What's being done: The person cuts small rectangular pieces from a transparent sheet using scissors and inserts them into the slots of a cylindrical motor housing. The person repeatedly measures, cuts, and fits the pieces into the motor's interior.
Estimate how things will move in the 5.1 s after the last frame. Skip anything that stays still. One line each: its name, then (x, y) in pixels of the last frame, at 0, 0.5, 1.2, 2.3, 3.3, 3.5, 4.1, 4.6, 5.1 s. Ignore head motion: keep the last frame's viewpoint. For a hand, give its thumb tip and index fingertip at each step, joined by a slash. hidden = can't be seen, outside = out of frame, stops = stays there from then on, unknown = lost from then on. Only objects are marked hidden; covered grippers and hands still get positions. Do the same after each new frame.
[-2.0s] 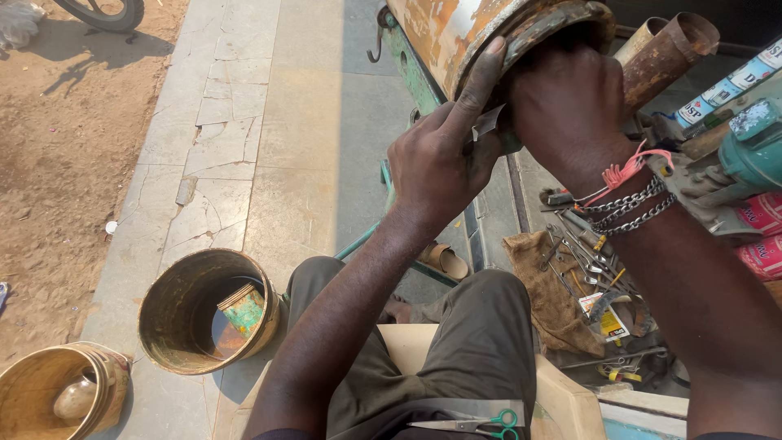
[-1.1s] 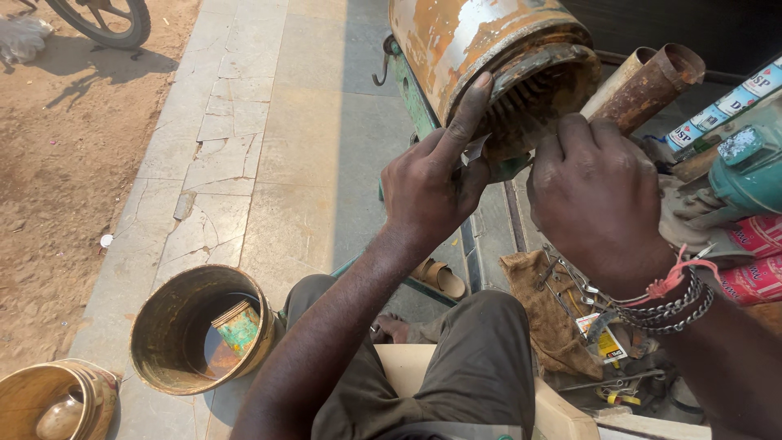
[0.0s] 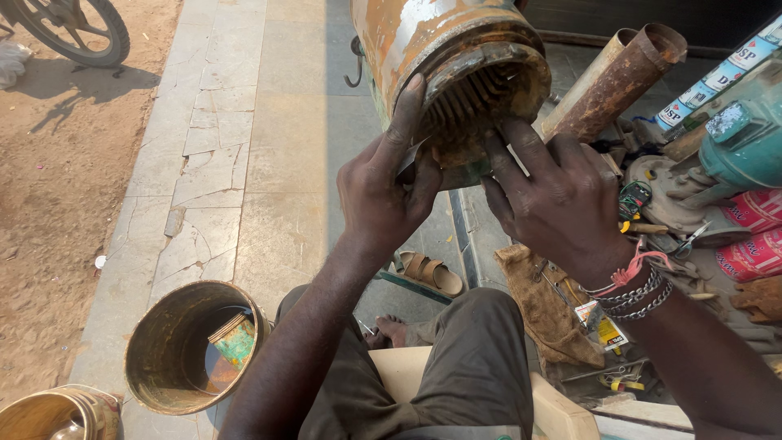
long transparent plastic strip: hidden hidden (442, 265) (434, 282) (432, 277) (427, 288) (419, 305) (428, 303) (428, 306)
small folded transparent plastic piece: (413, 156) (396, 168) hidden hidden hidden hidden hidden hidden hidden
left hand: (423, 149)/(409, 91) (403, 170)/(366, 109) (434, 267)/(434, 255) (425, 284)/(426, 279) (436, 293)/(429, 272) (412, 290)/(414, 276) (411, 313)/(412, 301) (413, 308)/(414, 298) (427, 306)/(430, 294)
right hand: (492, 179)/(493, 135) (491, 193)/(495, 145) (455, 266)/(454, 251) (440, 287)/(440, 273) (434, 289)/(444, 270) (435, 286)/(445, 260) (426, 309)/(429, 300) (444, 306)/(443, 298) (435, 300)/(433, 293)

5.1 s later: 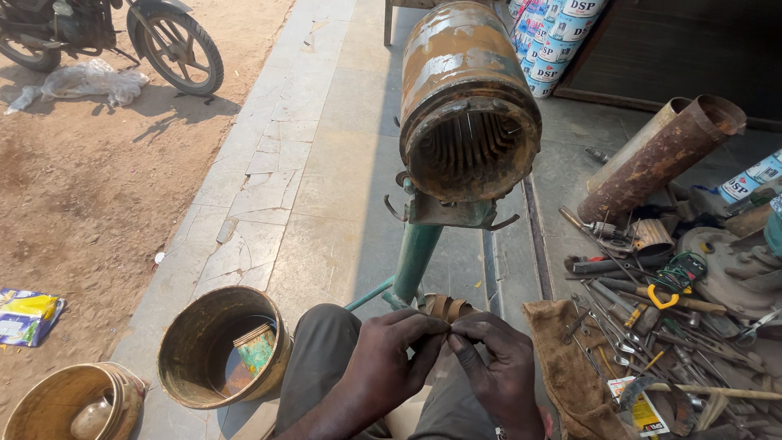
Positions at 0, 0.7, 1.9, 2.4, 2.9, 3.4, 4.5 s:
long transparent plastic strip: (445, 340) (470, 314) (449, 347) (457, 301) (459, 287) (458, 296) (458, 309)
left hand: (443, 339)/(447, 328) (421, 317)/(430, 293) (452, 284)/(454, 285) (446, 288)/(449, 283) (467, 302)/(460, 275) (455, 293)/(456, 284) (454, 304)/(456, 293)
right hand: (453, 336)/(452, 329) (497, 325)/(501, 322) (467, 293)/(471, 283) (477, 295)/(475, 288) (459, 293)/(472, 275) (466, 297)/(469, 281) (463, 304)/(463, 298)

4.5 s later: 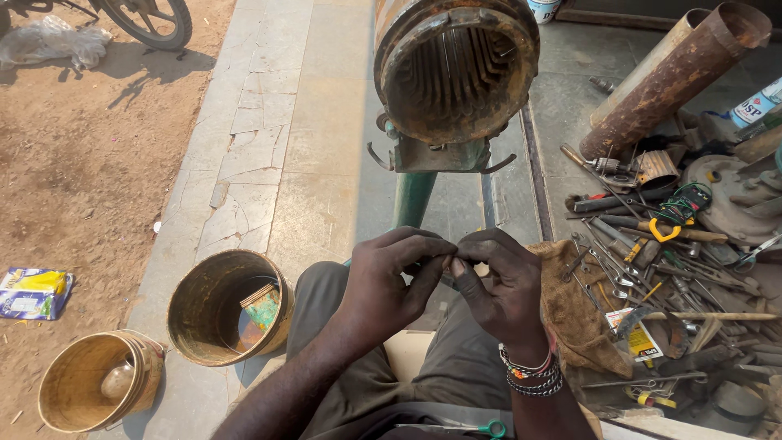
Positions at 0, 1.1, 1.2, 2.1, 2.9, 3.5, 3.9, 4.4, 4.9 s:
long transparent plastic strip: (451, 265) (472, 276) (467, 271) hidden hidden hidden hidden hidden hidden
left hand: (446, 261)/(448, 248) (441, 279)/(461, 264) (439, 279)/(456, 265) (490, 105)/(505, 18) (497, 112)/(532, 18) (502, 134)/(527, 25) (501, 129)/(527, 20) (500, 127)/(527, 3) (493, 126)/(524, 7)
right hand: (457, 260)/(457, 254) (460, 277)/(460, 247) (451, 296)/(461, 247) (490, 107)/(505, 81) (478, 99)/(496, 59) (502, 142)/(518, 98) (491, 129)/(504, 99) (497, 131)/(513, 75) (492, 123)/(495, 79)

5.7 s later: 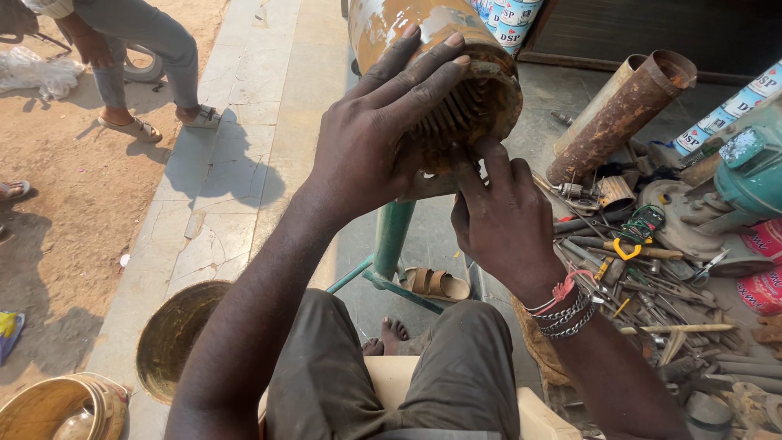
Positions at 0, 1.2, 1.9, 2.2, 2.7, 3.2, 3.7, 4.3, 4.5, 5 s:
green-handled scissors: hidden outside outside outside (427, 434) (428, 420) (431, 416) (432, 414) (436, 408) (440, 397)
long transparent plastic strip: hidden hidden (374, 416) (368, 381) (335, 274) (353, 262) (362, 262) (368, 258) (382, 264) (400, 276)
left hand: (435, 135)/(463, 62) (388, 431)/(395, 429) (370, 406)/(383, 379) (373, 377)/(377, 351) (367, 346)/(340, 265) (386, 339)/(356, 254) (386, 341)/(363, 256) (397, 344)/(369, 254) (407, 358)/(379, 263) (418, 377)/(397, 276)
right hand: (463, 200)/(458, 156) outside outside outside outside outside outside outside outside outside/(425, 432)

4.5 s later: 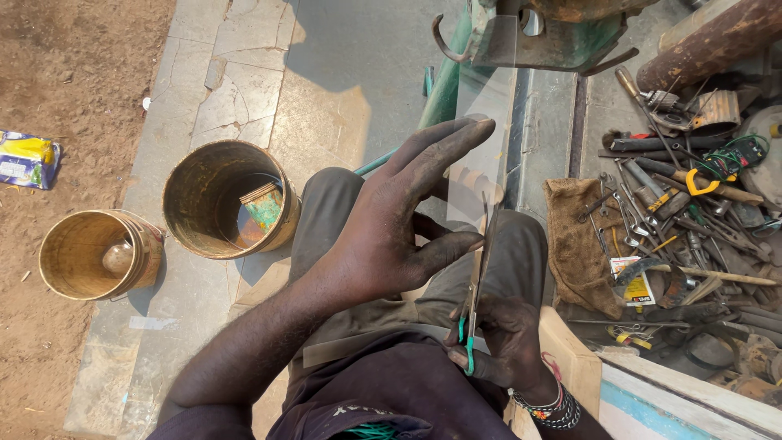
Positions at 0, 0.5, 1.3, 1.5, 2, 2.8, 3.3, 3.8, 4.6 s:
green-handled scissors: (475, 293) (483, 284) (497, 280) (502, 281) (492, 287) (510, 272) (538, 269) (570, 259) (558, 254)
long transparent plastic strip: (481, 122) (499, 144) (515, 177) (521, 184) (501, 205) (513, 238) (447, 279) (442, 322) (445, 300)
small folded transparent plastic piece: (431, 210) hidden hidden hidden hidden hidden (413, 217) hidden hidden
left hand: (480, 243)/(485, 118) (487, 265)/(502, 141) (491, 302)/(518, 186) (491, 309)/(522, 196) (505, 254)/(524, 163) (506, 299)/(526, 211) (452, 234)/(449, 152) (424, 319)/(432, 309) (428, 317)/(429, 302)
right hand: (450, 354)/(453, 319) (456, 351)/(459, 311) (463, 335)/(469, 307) (469, 331)/(472, 299) (459, 340)/(466, 313) (471, 331)/(474, 294) (492, 317)/(503, 292) (530, 303)/(533, 284) (524, 300)/(526, 282)

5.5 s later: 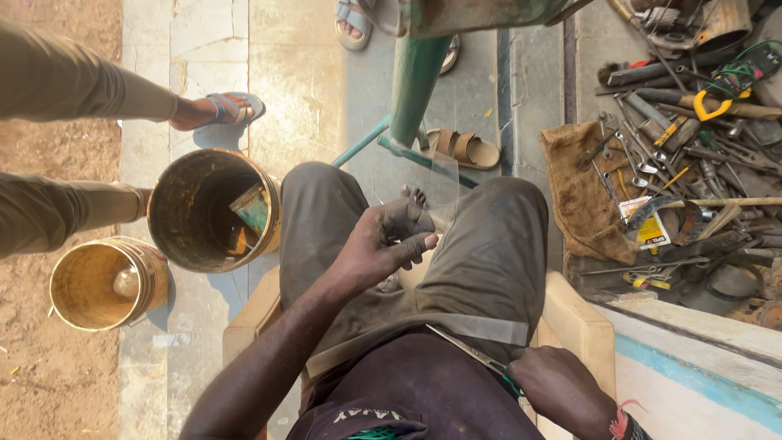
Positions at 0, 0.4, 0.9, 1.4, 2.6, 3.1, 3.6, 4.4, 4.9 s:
green-handled scissors: (484, 359) (453, 378) (453, 378) (453, 378) (453, 378) (453, 378) (453, 378) (453, 378) (482, 393)
long transparent plastic strip: (442, 196) (441, 230) (456, 169) (457, 117) (386, 129) (346, 97) (439, 233) (456, 200) (442, 179)
small folded transparent plastic piece: hidden hidden hidden hidden hidden (410, 167) (442, 242) (407, 239) (406, 216)
left hand: (435, 241)/(430, 236) (409, 222)/(423, 219) (454, 134)/(455, 59) (449, 117)/(495, 110) (339, 30)/(393, 24) (281, 45)/outside (433, 244)/(418, 257) (411, 220)/(388, 256) (410, 195)/(387, 236)
right hand: (521, 379)/(515, 374) (518, 178)/(497, 175) (454, 207)/(448, 180) (446, 211)/(453, 189) (445, 199)/(440, 186) (452, 192)/(451, 180) (441, 235)/(437, 224) (522, 376)/(523, 355) (543, 402)/(541, 388)

